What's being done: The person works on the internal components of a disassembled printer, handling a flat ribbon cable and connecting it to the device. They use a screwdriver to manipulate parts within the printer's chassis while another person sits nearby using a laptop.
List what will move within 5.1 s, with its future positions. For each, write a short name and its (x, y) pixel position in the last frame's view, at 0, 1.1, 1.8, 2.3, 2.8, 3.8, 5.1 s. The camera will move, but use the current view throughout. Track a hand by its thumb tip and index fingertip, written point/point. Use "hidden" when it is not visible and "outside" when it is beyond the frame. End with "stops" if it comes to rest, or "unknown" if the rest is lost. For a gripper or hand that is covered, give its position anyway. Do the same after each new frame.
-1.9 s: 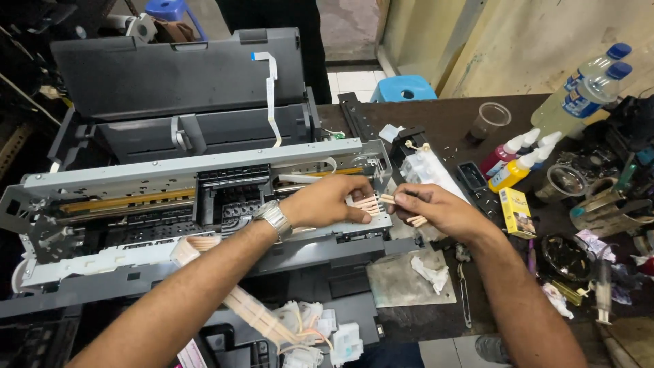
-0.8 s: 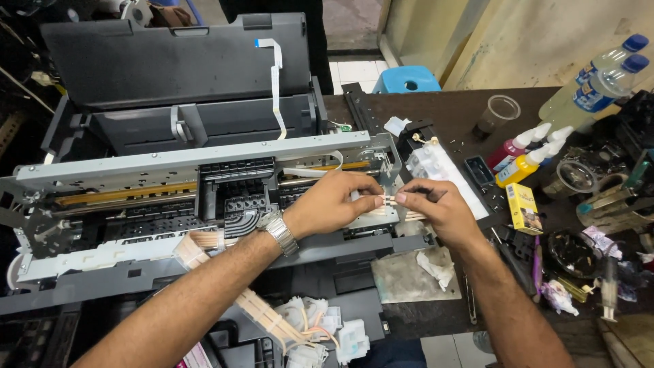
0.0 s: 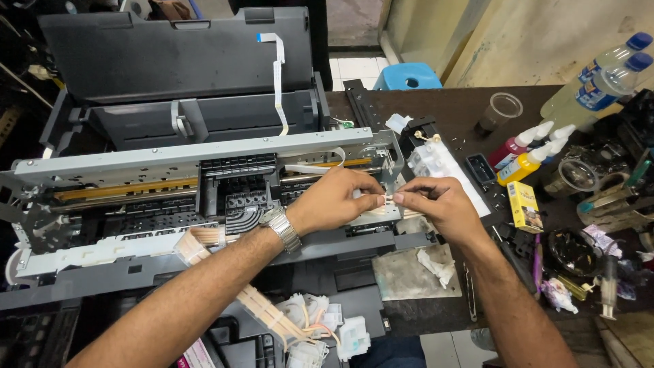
bundle of peach-colored ink tubes: (391, 201) (387, 205) (394, 201) (398, 200) (396, 199) (391, 196) (400, 190)
right hand: (390, 195)/(389, 194) (386, 202)/(384, 203) (394, 201)/(391, 205) (394, 202)/(394, 204) (396, 197)/(395, 200) (388, 198)/(383, 198) (416, 173)/(388, 190)

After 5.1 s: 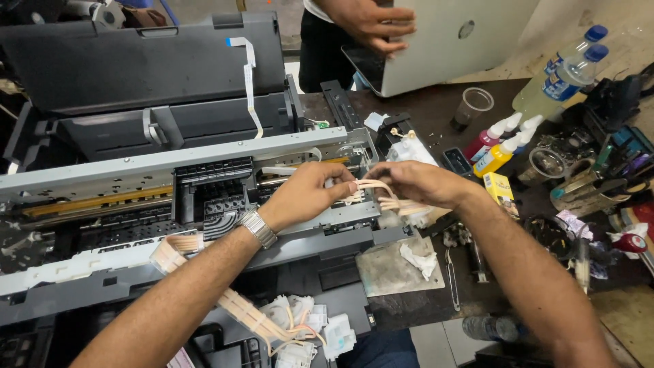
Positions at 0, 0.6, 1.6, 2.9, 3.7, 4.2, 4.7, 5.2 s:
bundle of peach-colored ink tubes: (374, 185) (380, 184) (374, 186) (367, 181) (367, 181) (364, 182) (363, 179) (365, 184)
right hand: (388, 167)/(364, 186) (397, 196)/(372, 170) (381, 197)/(373, 190) (367, 190)/(368, 190) (365, 190)/(364, 188) (360, 195)/(361, 193) (359, 194)/(360, 194) (369, 195)/(369, 194)

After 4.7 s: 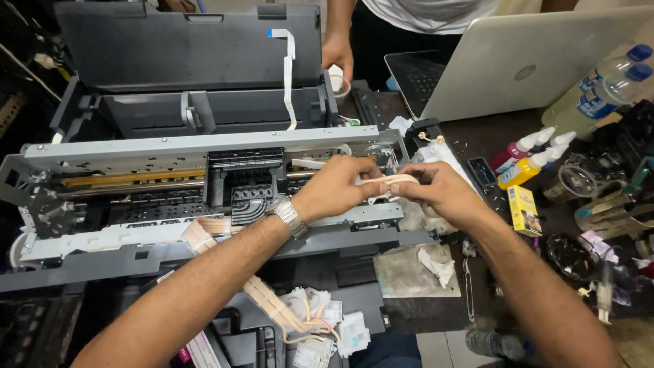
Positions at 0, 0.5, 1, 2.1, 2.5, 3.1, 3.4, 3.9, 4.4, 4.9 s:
right hand: (390, 195)/(390, 195) (399, 197)/(398, 196) (395, 196)/(396, 192) (380, 186)/(381, 186) (398, 187)/(395, 190) (394, 197)/(395, 196) (396, 201)/(397, 202) (396, 195)/(397, 199) (396, 200)/(397, 200) (400, 193)/(398, 194)

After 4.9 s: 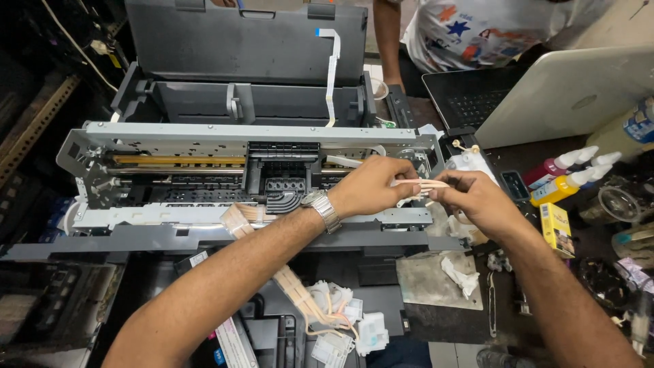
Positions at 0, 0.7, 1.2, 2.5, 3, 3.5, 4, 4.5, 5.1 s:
right hand: (433, 197)/(430, 197) (427, 199)/(426, 197) (424, 200)/(423, 196) (425, 197)/(425, 194) (419, 200)/(420, 193) (423, 196)/(423, 190) (423, 193)/(420, 188) stops

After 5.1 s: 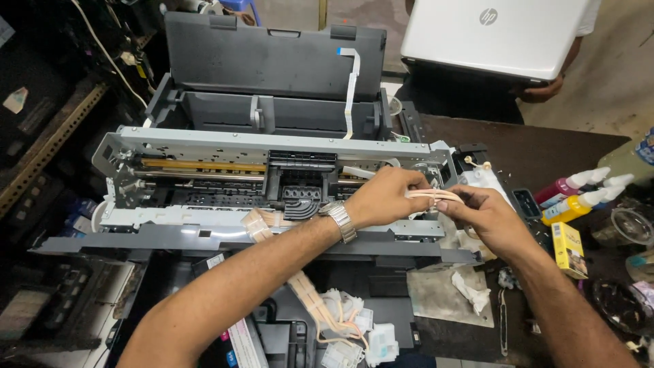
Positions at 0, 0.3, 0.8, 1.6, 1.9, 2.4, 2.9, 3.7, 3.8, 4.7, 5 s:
right hand: (437, 205)/(431, 203) (434, 204)/(431, 206) (440, 217)/(439, 219) (433, 230)/(430, 222) (442, 219)/(442, 221) (441, 213)/(440, 217) (438, 210)/(438, 216) (432, 213)/(438, 218) (430, 211)/(437, 217) (431, 207)/(438, 214) (426, 208)/(430, 208)

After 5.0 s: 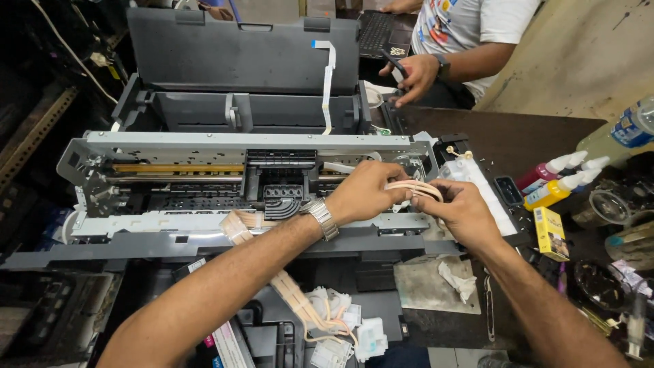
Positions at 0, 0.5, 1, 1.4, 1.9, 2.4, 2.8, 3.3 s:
right hand: (408, 200)/(412, 200) (418, 195)/(418, 196) (419, 195)/(419, 199) (415, 205)/(419, 209) (414, 199)/(419, 206) (422, 200)/(422, 198) (417, 197)/(417, 194) (421, 194)/(420, 198)

